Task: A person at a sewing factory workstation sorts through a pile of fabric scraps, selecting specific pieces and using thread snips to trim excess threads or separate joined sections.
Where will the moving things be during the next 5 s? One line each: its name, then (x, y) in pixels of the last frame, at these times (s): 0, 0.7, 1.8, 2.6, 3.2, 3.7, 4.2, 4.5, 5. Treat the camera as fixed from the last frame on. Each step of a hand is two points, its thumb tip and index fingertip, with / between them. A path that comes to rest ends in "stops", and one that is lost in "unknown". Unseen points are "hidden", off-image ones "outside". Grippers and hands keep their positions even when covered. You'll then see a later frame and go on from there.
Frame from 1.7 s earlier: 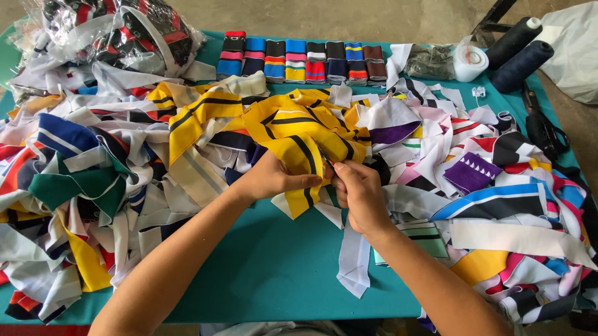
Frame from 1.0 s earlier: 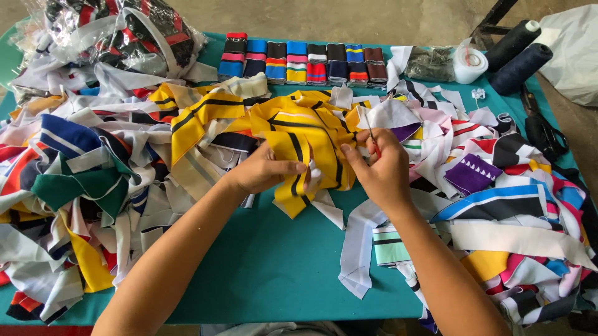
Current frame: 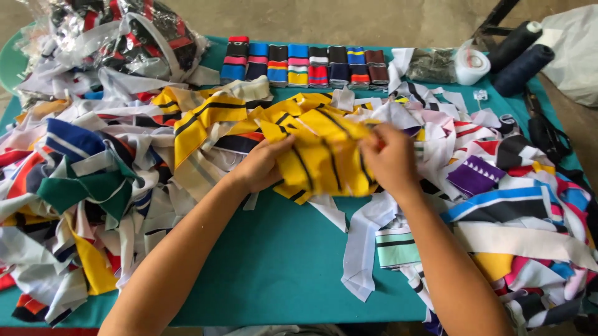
yellow fabric with black stripes: (322, 154) (319, 150) (324, 145) stops
red-handled thread snips: (382, 145) (347, 150) (349, 170) (323, 174) (327, 183) (326, 176) (328, 164) stops
left hand: (299, 131)/(308, 135) (313, 158)/(319, 140) (316, 155)/(319, 151) (309, 146)/(310, 135) (319, 159)/(316, 143) (326, 164)/(319, 144) (322, 158)/(312, 142) (320, 152)/(310, 148) (317, 158)/(310, 149)
right hand: (363, 143)/(372, 146) (341, 151)/(344, 147) (324, 180)/(337, 167) (330, 174)/(312, 183) (326, 176)/(311, 182) (327, 168)/(329, 190) (331, 160)/(331, 176) (328, 152)/(329, 169) (330, 158)/(336, 177)

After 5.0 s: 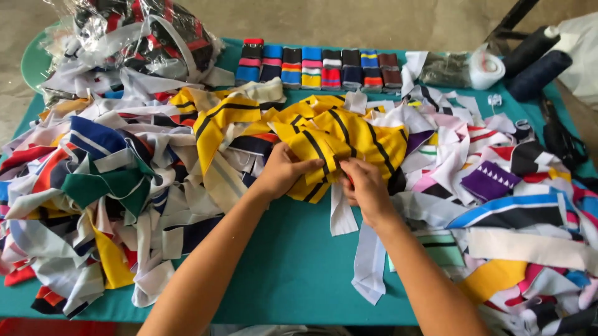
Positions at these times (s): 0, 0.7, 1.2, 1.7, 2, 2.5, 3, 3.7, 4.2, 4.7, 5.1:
left hand: (330, 161)/(323, 152) (317, 135)/(317, 132) (285, 122)/(293, 127) (307, 130)/(301, 126) (319, 146)/(308, 131) (319, 143)/(311, 136) (312, 134)/(303, 124) (323, 148)/(310, 131) (326, 151)/(313, 135) stops
right hand: (343, 161)/(348, 180) (338, 163)/(348, 180) (351, 159)/(336, 163) (338, 162)/(343, 184) (338, 163)/(341, 184) (337, 168)/(329, 181) (335, 170)/(322, 179) stops

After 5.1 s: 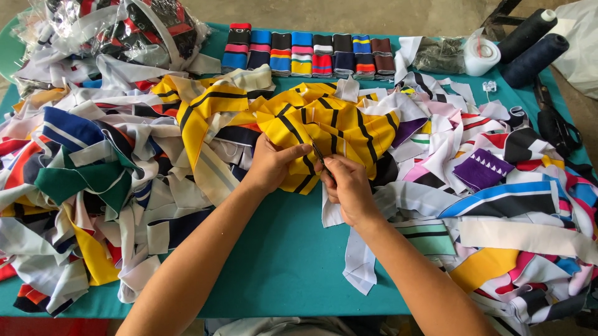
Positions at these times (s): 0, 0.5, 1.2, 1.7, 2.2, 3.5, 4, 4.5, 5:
left hand: (313, 143)/(303, 127) (317, 149)/(307, 134) (318, 151)/(309, 134) (316, 153)/(309, 132) (319, 157)/(314, 136) (323, 163)/(317, 137) (324, 165)/(318, 140) (327, 169)/(322, 145) (329, 178)/(323, 155)
right hand: (326, 159)/(314, 167) (326, 159)/(314, 168) (325, 159)/(314, 169) (326, 160)/(316, 170) (327, 160)/(318, 170) (328, 160)/(322, 173) (327, 159)/(325, 175) (330, 159)/(330, 175) (328, 156)/(333, 181)

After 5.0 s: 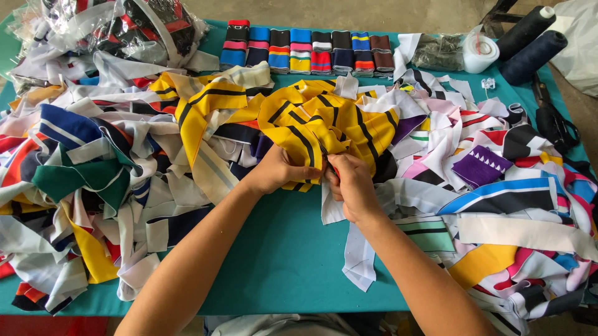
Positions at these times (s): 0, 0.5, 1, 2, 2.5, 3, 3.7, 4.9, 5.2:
yellow fabric with black stripes: (323, 131) (324, 131) (324, 130) (324, 129) (325, 129) (326, 129) (323, 134) (323, 156) (325, 146)
red-handled thread snips: (328, 162) (331, 164) (331, 164) (329, 158) (331, 162) (331, 162) (382, 140) (399, 132) (392, 136)
left hand: (328, 175)/(322, 152) (324, 182)/(325, 159) (323, 182)/(323, 155) (320, 182)/(321, 160) (319, 186)/(320, 168) (316, 185)/(315, 174) (305, 126)/(323, 138) (296, 115)/(300, 138) (283, 114)/(285, 145)
right hand: (328, 153)/(332, 179) (328, 151)/(335, 172) (330, 154)/(325, 169) (332, 157)/(324, 167) (332, 157)/(325, 167) (333, 157)/(326, 168) (352, 138)/(362, 134) (384, 120)/(383, 124) (389, 123)/(385, 129)

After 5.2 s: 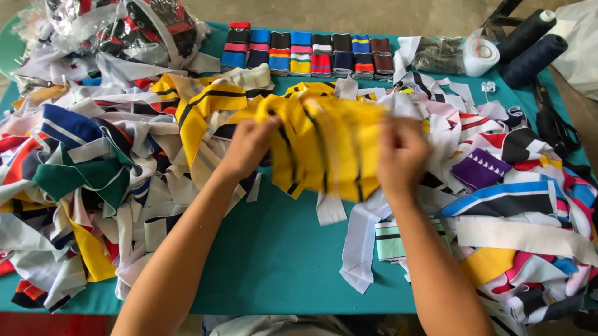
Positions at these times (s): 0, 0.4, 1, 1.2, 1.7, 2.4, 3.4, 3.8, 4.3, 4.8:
yellow fabric with black stripes: (322, 145) (320, 141) (324, 139) (323, 137) (322, 138) (324, 137) (330, 134) stops
red-handled thread snips: (389, 134) (380, 140) (367, 148) (342, 151) (365, 139) hidden (342, 146) (341, 153) (333, 160) (326, 166)
left hand: (281, 113)/(283, 143) (301, 131)/(304, 131) (304, 130)/(310, 124) (296, 125)/(301, 128) (300, 130)/(301, 132) (306, 152)/(312, 125) (290, 105)/(308, 124) (325, 145)/(316, 138) (316, 145)/(307, 121) (296, 121)/(296, 120)
right hand: (386, 122)/(382, 128) (351, 144)/(364, 134) (334, 141)/(346, 122) (335, 157)/(336, 148) (340, 135)/(350, 126) (355, 125)/(346, 136) (351, 135)/(336, 159) (345, 143)/(329, 154) (334, 154)/(322, 165) (325, 157)/(314, 168)

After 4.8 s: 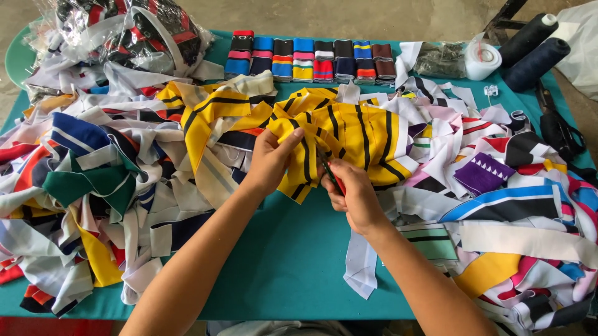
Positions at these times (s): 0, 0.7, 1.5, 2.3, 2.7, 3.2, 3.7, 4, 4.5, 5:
left hand: (301, 128)/(301, 127) (298, 134)/(301, 143) (312, 141)/(308, 145) (329, 151)/(316, 132) (305, 128)/(310, 132) (298, 137)/(306, 140) (324, 147)/(313, 131) (324, 148)/(313, 131) (327, 152)/(317, 134) (330, 153)/(319, 135)
right hand: (330, 165)/(319, 175) (330, 164)/(318, 171) (329, 156)/(327, 186) (333, 159)/(329, 181) (328, 166)/(324, 175) (331, 163)/(333, 178) stops

